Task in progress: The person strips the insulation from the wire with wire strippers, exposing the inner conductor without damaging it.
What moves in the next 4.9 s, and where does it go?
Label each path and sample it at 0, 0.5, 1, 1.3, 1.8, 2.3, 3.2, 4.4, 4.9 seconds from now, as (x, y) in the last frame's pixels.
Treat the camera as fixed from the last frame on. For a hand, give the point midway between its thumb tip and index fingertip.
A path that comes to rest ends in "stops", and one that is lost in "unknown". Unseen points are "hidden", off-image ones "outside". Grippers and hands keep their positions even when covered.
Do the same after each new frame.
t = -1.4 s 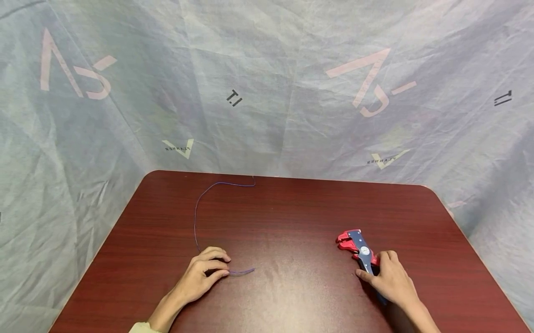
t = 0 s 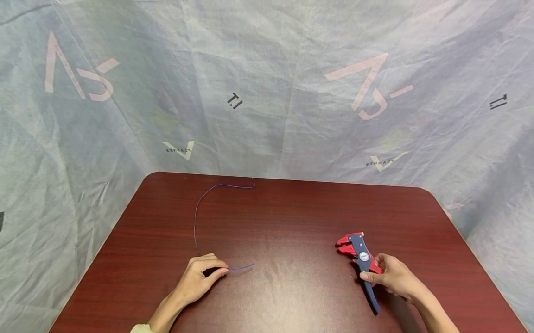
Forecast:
red and blue wire stripper: (365, 260) (366, 260) (365, 261) (362, 263) (358, 263) (352, 258) (350, 254) (331, 249) (325, 250)
left hand: (229, 272) (228, 271) (230, 272) (229, 271) (230, 271) (232, 271) (232, 267) (236, 262) (239, 261)
right hand: (366, 272) (368, 272) (363, 274) (359, 275) (354, 275) (354, 273) (343, 271) (321, 275) (317, 276)

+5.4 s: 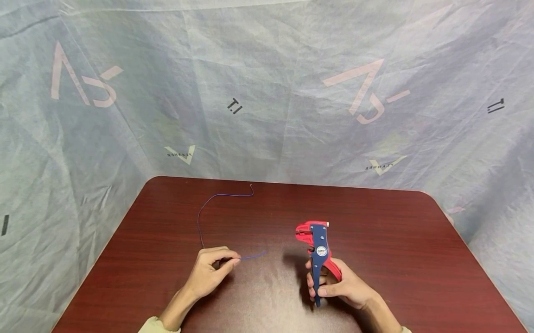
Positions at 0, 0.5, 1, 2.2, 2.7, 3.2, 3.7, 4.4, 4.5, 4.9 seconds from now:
red and blue wire stripper: (321, 254) (317, 256) (312, 257) (307, 257) (305, 257) (303, 258) (301, 259) (299, 261) stops
left hand: (240, 262) (241, 260) (243, 257) (245, 250) (245, 248) (249, 249) (250, 249) (253, 250) stops
right hand: (313, 281) (310, 284) (306, 285) (302, 286) (299, 286) (298, 289) (297, 290) (295, 293) stops

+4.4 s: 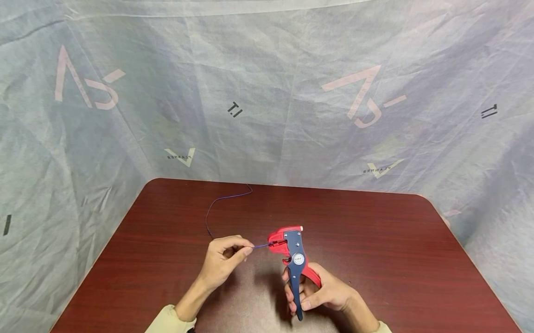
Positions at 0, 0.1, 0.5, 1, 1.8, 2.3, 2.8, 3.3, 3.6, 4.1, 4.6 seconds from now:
right hand: (294, 294) (293, 293) (291, 295) (291, 297) (292, 302) (291, 302) (280, 301) (281, 306) (283, 307) (284, 302) (284, 302)

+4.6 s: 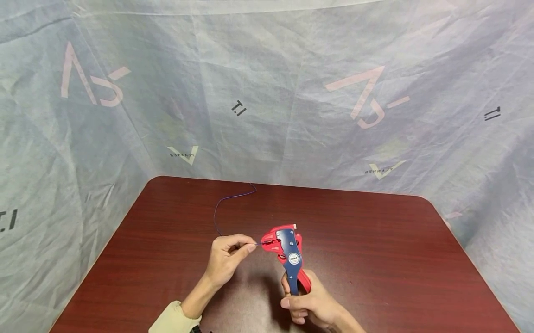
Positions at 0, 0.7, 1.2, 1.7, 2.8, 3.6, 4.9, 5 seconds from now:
thin blue wire: (215, 225) (215, 225) (214, 225) (213, 222) (204, 219) stops
red and blue wire stripper: (294, 261) (295, 261) (295, 261) hidden (321, 251) (324, 253) (325, 259) (325, 259)
left hand: (255, 248) (254, 249) (254, 250) (242, 244) (232, 241) (237, 246) (246, 253) (246, 254)

